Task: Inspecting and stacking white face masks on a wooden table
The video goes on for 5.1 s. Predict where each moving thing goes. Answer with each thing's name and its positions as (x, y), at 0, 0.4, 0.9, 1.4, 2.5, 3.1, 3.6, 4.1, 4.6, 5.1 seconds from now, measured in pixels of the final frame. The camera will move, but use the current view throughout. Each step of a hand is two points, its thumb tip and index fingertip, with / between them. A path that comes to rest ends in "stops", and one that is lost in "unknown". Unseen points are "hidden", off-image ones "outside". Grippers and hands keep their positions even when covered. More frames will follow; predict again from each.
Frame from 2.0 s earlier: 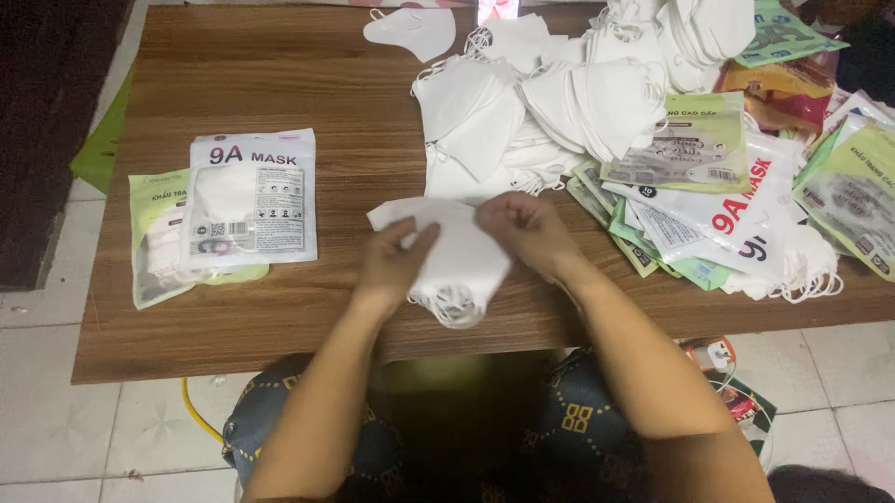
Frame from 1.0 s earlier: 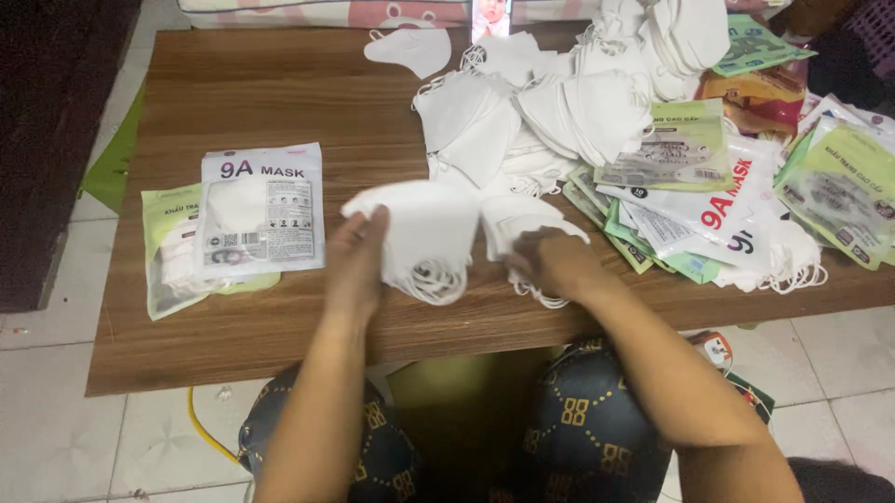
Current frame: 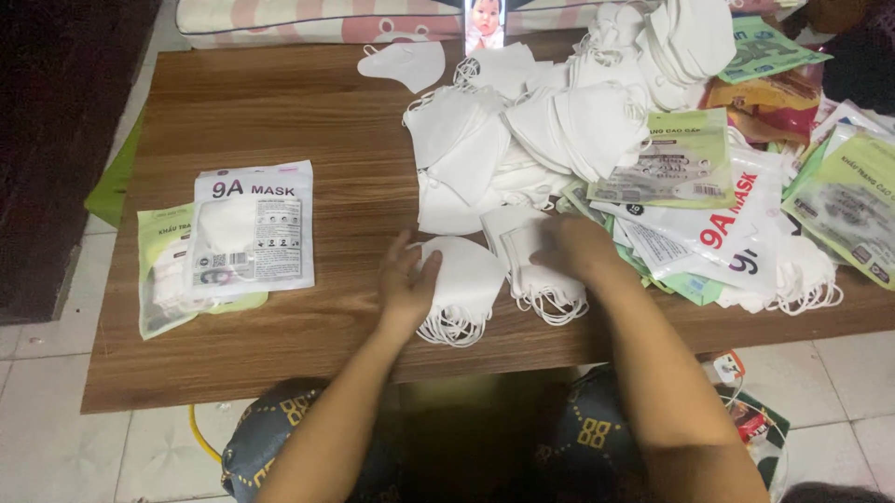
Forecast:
stack of white face masks: (460, 281) (453, 278) (439, 295) (444, 300) (448, 275) (450, 279) (446, 293) (444, 277) stops
stack of white face masks: (530, 254) (521, 279) stops
white face mask: hidden (542, 250) (481, 292) (466, 287) hidden hidden hidden hidden hidden hidden
white face mask: hidden hidden hidden hidden (543, 254) (540, 254) (476, 292) hidden hidden hidden
left hand: (439, 256)/(432, 252) (425, 251)/(432, 244) (439, 261)/(448, 255) (447, 263)/(454, 252) (427, 261)/(433, 246) (436, 263)/(437, 251) (453, 267)/(456, 259) (419, 249)/(422, 250) stops
right hand: (537, 263)/(542, 235) (543, 258)/(543, 234) (481, 275)/(479, 263) (466, 270)/(466, 261) (546, 262)/(545, 231) (545, 253)/(543, 237) (472, 282)/(470, 269) (538, 254)/(537, 227) (535, 255)/(539, 229) (541, 242)/(546, 215)

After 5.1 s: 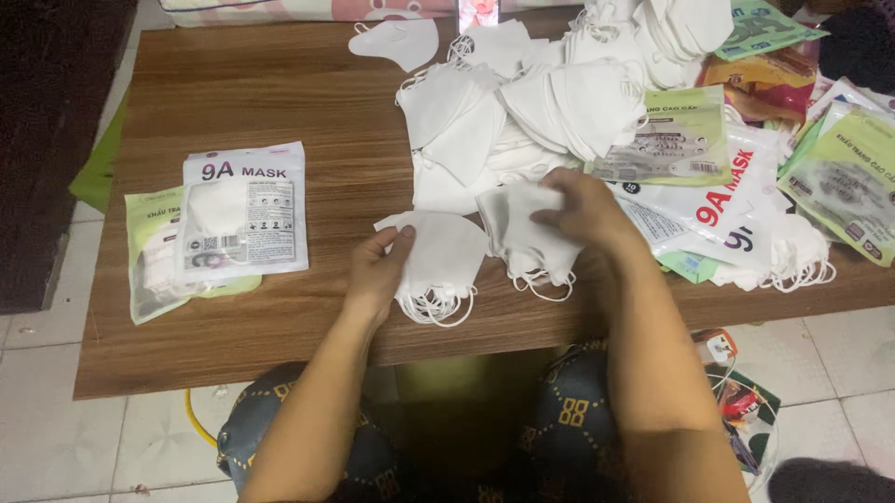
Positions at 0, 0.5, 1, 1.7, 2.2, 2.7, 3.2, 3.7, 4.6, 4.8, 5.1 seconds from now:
stack of white face masks: (441, 257) (440, 273) (441, 277) (444, 258) (443, 259) (439, 258) (442, 269) (450, 262) stops
white face mask: (536, 225) (484, 268) (471, 275) hidden hidden hidden hidden hidden hidden hidden hidden
white face mask: hidden hidden hidden (536, 232) (537, 234) (523, 239) (470, 262) hidden hidden hidden hidden
white face mask: hidden hidden hidden hidden hidden hidden hidden hidden (534, 231) (536, 229) (547, 218)
left hand: (412, 229)/(418, 228) (429, 239)/(435, 240) (440, 244)/(447, 245) (413, 230)/(419, 230) (416, 232)/(422, 232) (417, 231)/(423, 231) (426, 236)/(431, 235) (424, 233)/(428, 230) (421, 236)/(423, 234) stops
right hand: (537, 220)/(541, 193) (475, 253)/(472, 244) (464, 262)/(463, 254) (540, 233)/(535, 212) (538, 227)/(536, 204) (522, 216)/(520, 196) (468, 240)/(470, 227) (509, 214)/(510, 202) (532, 223)/(531, 208) (536, 216)/(534, 204) (549, 189)/(553, 175)

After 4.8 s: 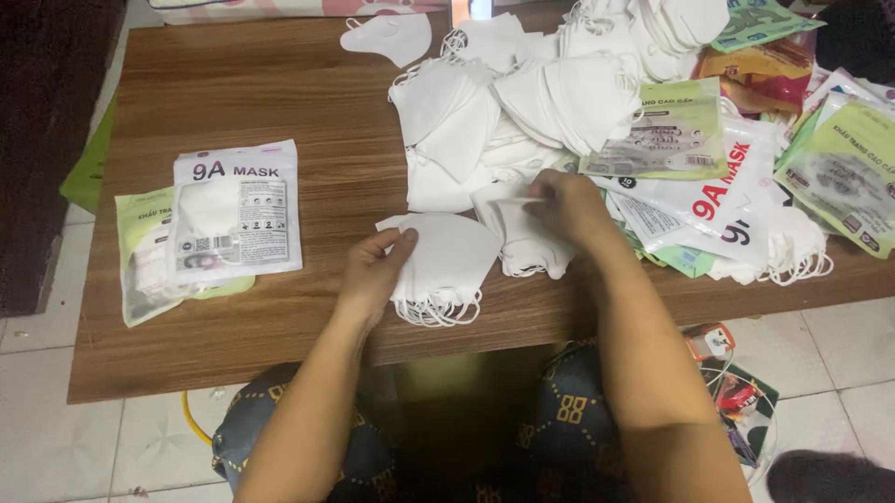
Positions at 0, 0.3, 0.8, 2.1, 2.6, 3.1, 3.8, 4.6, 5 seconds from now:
white face mask: (531, 225) (541, 214) (477, 261) hidden hidden hidden hidden hidden hidden
white face mask: hidden hidden hidden (527, 225) (529, 212) (490, 252) (468, 267) hidden hidden
right hand: (531, 212)/(529, 200) (543, 185)/(547, 171) (473, 233)/(473, 217) (524, 234)/(533, 208) (540, 198)/(542, 184) (487, 236)/(486, 224) (460, 251)/(460, 242) (512, 226)/(519, 191) (521, 205)/(522, 193)

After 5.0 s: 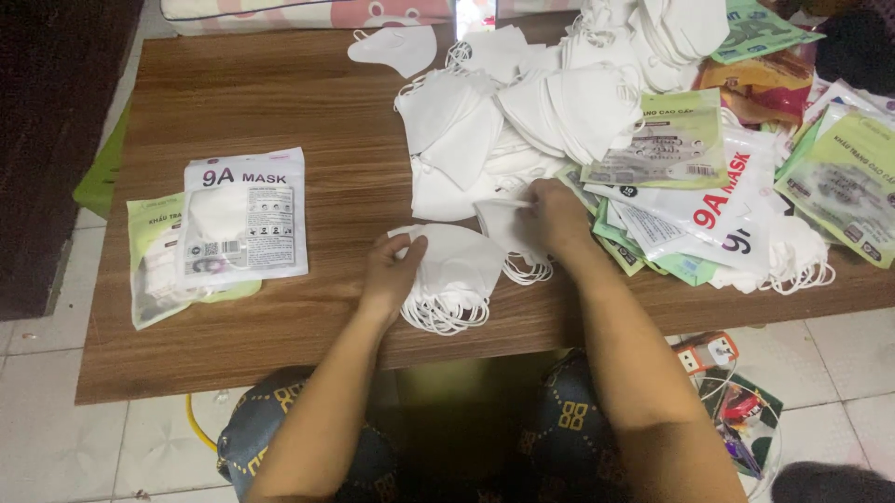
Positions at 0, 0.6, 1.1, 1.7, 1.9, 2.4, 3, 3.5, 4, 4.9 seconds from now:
stack of white face masks: (453, 270) (448, 259) (441, 271) (449, 267) (448, 263) (447, 260) (442, 260) (438, 260) (444, 272) (430, 254)
white face mask: (513, 224) (521, 201) (470, 245) (451, 256) hidden hidden hidden hidden hidden hidden
white face mask: hidden hidden hidden hidden hidden hidden (513, 228) (523, 218) (456, 264) hidden
left hand: (426, 241)/(425, 241) (407, 232)/(415, 232) (422, 233)/(430, 227) (424, 236)/(432, 227) (413, 234)/(416, 213) (421, 245)/(428, 227) (419, 244)/(424, 230) (420, 239)/(423, 228) (424, 240)/(430, 236) (391, 222)/(400, 227)
right hand: (524, 212)/(526, 201) (540, 182)/(541, 174) (488, 221)/(483, 214) (463, 242)/(473, 203) (460, 257)/(462, 224) (513, 217)/(517, 190) (507, 240)/(516, 216) (519, 225)/(527, 199) (461, 248)/(462, 235) (507, 239)/(521, 199)

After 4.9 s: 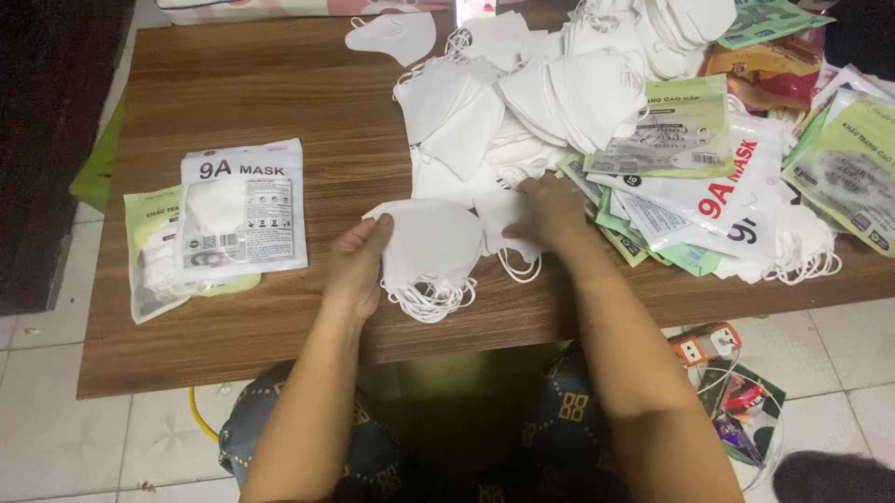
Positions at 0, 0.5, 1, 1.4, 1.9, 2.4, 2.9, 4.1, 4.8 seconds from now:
stack of white face masks: (429, 247) (431, 248) (421, 253) (442, 264) (300, 191) (305, 196) (425, 247) (427, 260) (438, 254)
white face mask: (509, 219) (511, 224) (487, 234) (455, 256) hidden hidden hidden hidden hidden
small stack of white face masks: hidden hidden hidden hidden (415, 261) (400, 287) (501, 223) (492, 244) (492, 244)
left hand: (389, 215)/(399, 220) (394, 218)/(401, 221) (400, 218)/(408, 222) (420, 227)/(427, 228) (231, 184)/(255, 175) (238, 197)/(257, 181) (384, 219)/(393, 221) (411, 228)/(419, 229) (415, 230)/(419, 228)
right hand: (508, 231)/(522, 190) (522, 202)/(524, 195) (492, 206)/(491, 192) (459, 231)/(457, 219) (427, 247)/(433, 227) (405, 297)/(418, 240) (518, 234)/(523, 170) (467, 234)/(464, 238) (483, 221)/(479, 214)

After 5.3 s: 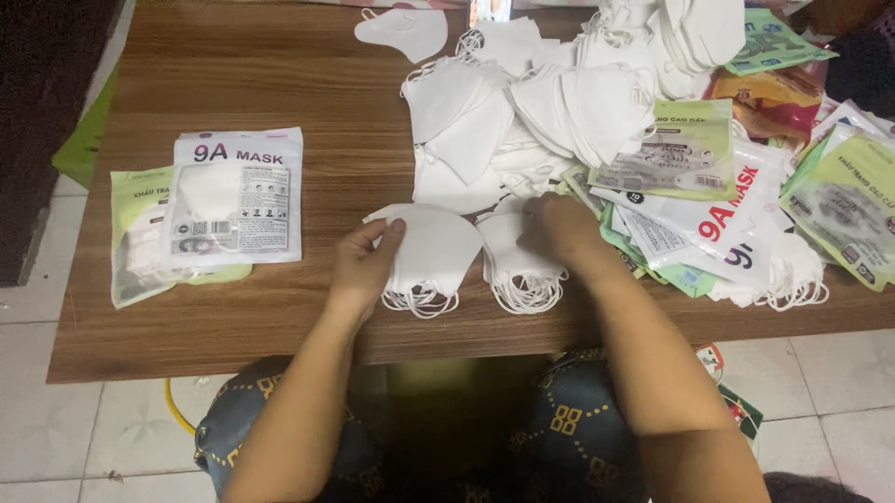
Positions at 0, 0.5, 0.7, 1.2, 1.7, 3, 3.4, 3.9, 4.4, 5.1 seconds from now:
stack of white face masks: (428, 251) (433, 255) (435, 257) (445, 265) (444, 265) (435, 270) (440, 258) (426, 253) (424, 252) (444, 272)
white face mask: hidden hidden hidden (523, 235) (519, 238) (462, 263) (444, 250) hidden hidden hidden
white face mask: hidden hidden hidden hidden hidden hidden hidden (520, 238) (526, 233) (461, 264)
left hand: (405, 226)/(411, 222) (407, 227)/(411, 226) (410, 226)/(414, 227) (418, 230)/(421, 232) (419, 232)/(420, 234) (424, 229)/(431, 224) (413, 224)/(419, 220) (389, 218)/(397, 218) (389, 218)/(397, 218) (430, 235)/(433, 227)
right hand: (527, 243)/(523, 218) (528, 236)/(523, 211) (523, 243)/(532, 217) (525, 240)/(518, 218) (529, 237)/(525, 214) (468, 241)/(465, 233) (490, 219)/(486, 204) (518, 246)/(522, 219) (535, 228)/(531, 203) (460, 254)/(460, 241)

